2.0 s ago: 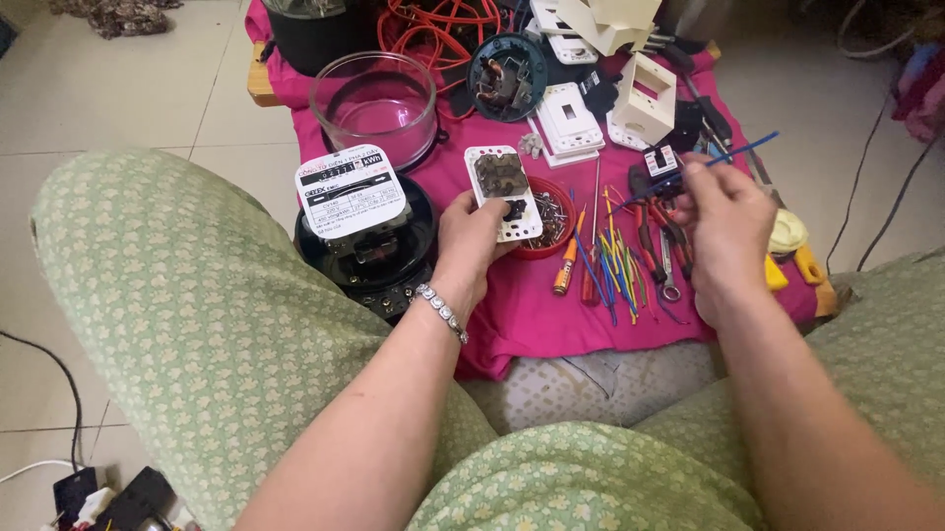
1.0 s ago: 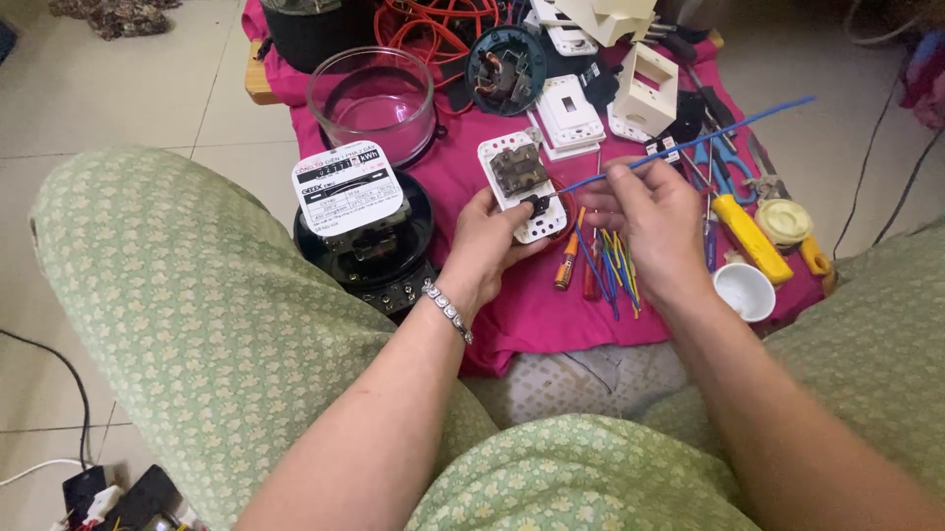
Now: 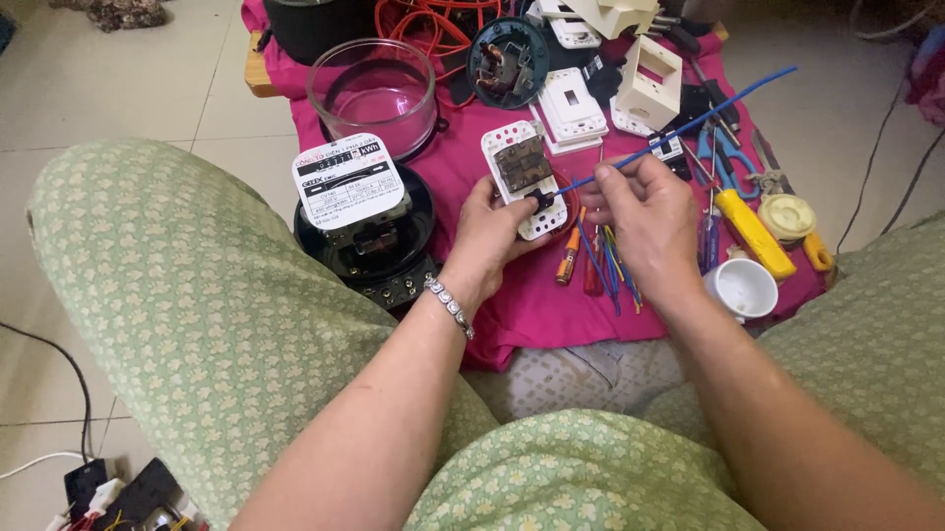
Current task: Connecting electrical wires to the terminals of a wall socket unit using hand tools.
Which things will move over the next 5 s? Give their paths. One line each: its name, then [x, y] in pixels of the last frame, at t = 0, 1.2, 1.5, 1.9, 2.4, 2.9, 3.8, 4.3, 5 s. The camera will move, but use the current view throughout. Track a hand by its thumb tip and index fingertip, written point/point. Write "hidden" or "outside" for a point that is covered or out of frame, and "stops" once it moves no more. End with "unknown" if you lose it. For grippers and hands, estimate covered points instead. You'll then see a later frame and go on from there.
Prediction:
white wall socket unit: [524, 176] [538, 189] [541, 184] [541, 185] [514, 167] [489, 162] [497, 161] stops
long blue wire: [673, 133] [624, 122] [609, 92] [609, 87] [497, 71] [467, 58] [459, 44] stops
orange tester screwdriver: [571, 246] [571, 246] [571, 246] [571, 246] [571, 246] [571, 246] [571, 246] [595, 227] [596, 196]
left hand: [533, 199]/[516, 178] [545, 201]/[515, 169] [552, 189]/[519, 165] [574, 201]/[528, 167] [519, 155]/[494, 161] [492, 152]/[455, 156] stops
right hand: [607, 170]/[601, 171] [575, 185]/[576, 186] [566, 171]/[568, 174] [569, 160]/[570, 170] [613, 170]/[610, 162] [578, 255]/[590, 246] [569, 258]/[562, 251] [587, 244]/[604, 229] [600, 217]/[583, 205]

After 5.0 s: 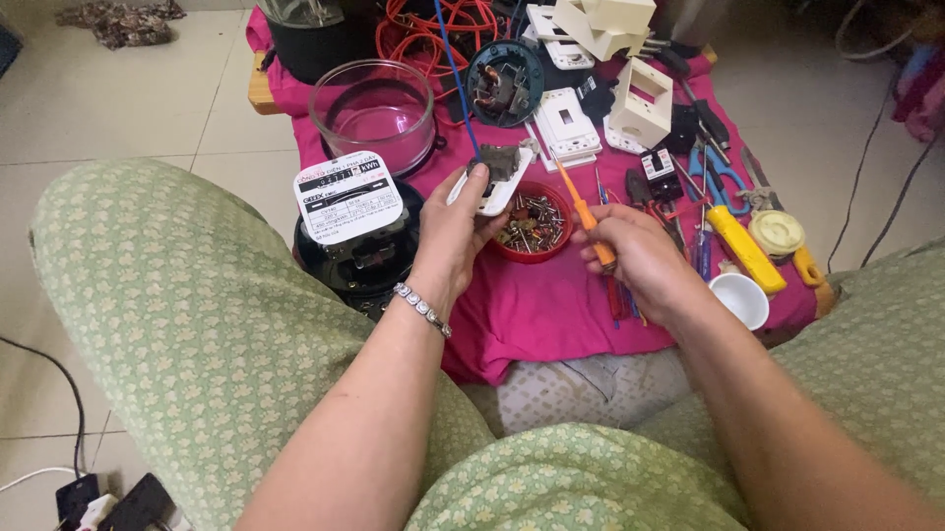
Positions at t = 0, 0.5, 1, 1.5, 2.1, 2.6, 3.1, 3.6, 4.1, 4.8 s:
orange tester screwdriver: [582, 211] [568, 199] [559, 206] [554, 213] [559, 208] [557, 207] [555, 209] stops
right hand: [591, 230]/[576, 218] [577, 217]/[574, 228] [571, 222]/[568, 231] [564, 227]/[563, 233] [566, 222]/[565, 220] [564, 224]/[561, 223] [564, 225]/[561, 225] [564, 225]/[561, 225] [561, 225]/[559, 227] [562, 230]/[562, 219]

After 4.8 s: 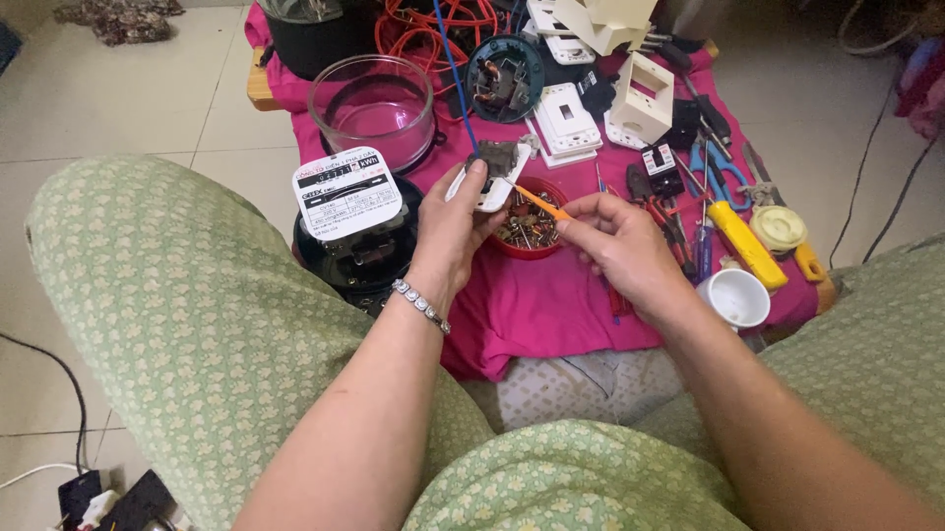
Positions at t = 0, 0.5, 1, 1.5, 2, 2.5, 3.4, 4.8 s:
white wall socket unit: [492, 171] [492, 171] [491, 171] [494, 173] [499, 174] [500, 176] [509, 185] [515, 183]
long blue wire: [452, 63] [453, 64] [452, 66] [459, 66] [468, 67] [490, 70] [516, 81] [517, 84]
left hand: [479, 159]/[457, 168] [479, 159]/[456, 168] [478, 157]/[457, 167] [481, 161]/[461, 168] [486, 161]/[466, 166] [490, 168]/[466, 165] [503, 178]/[482, 167] [507, 176]/[487, 162]
right hand: [563, 227]/[563, 216] [559, 224]/[558, 218] [565, 224]/[561, 208] [569, 225]/[563, 208] [568, 227]/[564, 211] [571, 222]/[563, 214] [587, 221]/[574, 213] [586, 217]/[575, 223]

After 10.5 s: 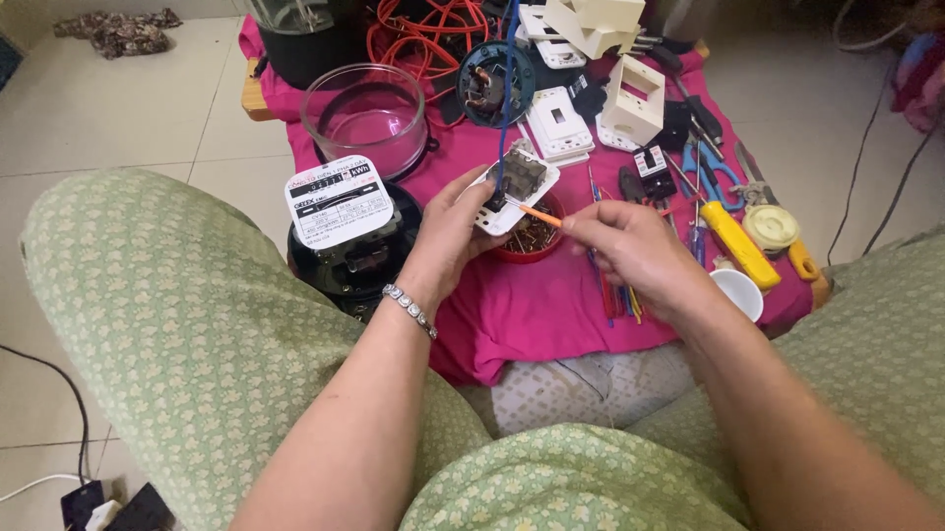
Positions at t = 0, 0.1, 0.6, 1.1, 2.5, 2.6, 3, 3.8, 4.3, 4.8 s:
left hand: [487, 181]/[482, 166] [487, 181]/[480, 166] [491, 181]/[484, 166] [492, 181]/[484, 166] [502, 191]/[490, 161] [512, 197]/[490, 157] [509, 198]/[487, 159] [504, 205]/[495, 180] stops
right hand: [573, 225]/[568, 231] [576, 223]/[568, 241] [569, 224]/[560, 236] [562, 233]/[565, 229] [572, 216]/[564, 226] [573, 212]/[564, 223] [573, 212]/[563, 224] [557, 232]/[549, 216] stops

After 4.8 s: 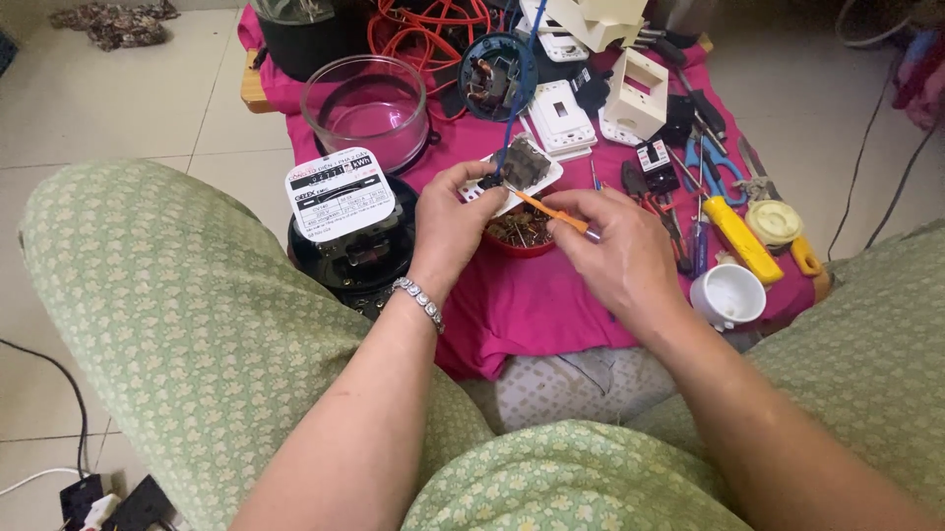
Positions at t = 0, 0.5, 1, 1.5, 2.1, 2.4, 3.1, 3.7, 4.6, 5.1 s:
long blue wire: [521, 77] [533, 79] [530, 73] [533, 69] [544, 72] [543, 72] [543, 76] [552, 82] [531, 65] [523, 68]
left hand: [502, 198]/[496, 174] [505, 200]/[502, 172] [507, 198]/[503, 171] [507, 198]/[502, 170] [508, 198]/[504, 168] [508, 196]/[503, 165] [509, 193]/[504, 164] [508, 199]/[504, 169] [507, 176]/[500, 166] [519, 186]/[505, 169]
right hand: [555, 230]/[547, 206] [560, 217]/[547, 218] [550, 226]/[547, 217] [562, 217]/[548, 226] [555, 225]/[547, 220] [564, 213]/[552, 224] [552, 215]/[550, 220] [560, 217]/[550, 227] [551, 211]/[549, 221] [558, 210]/[553, 218]

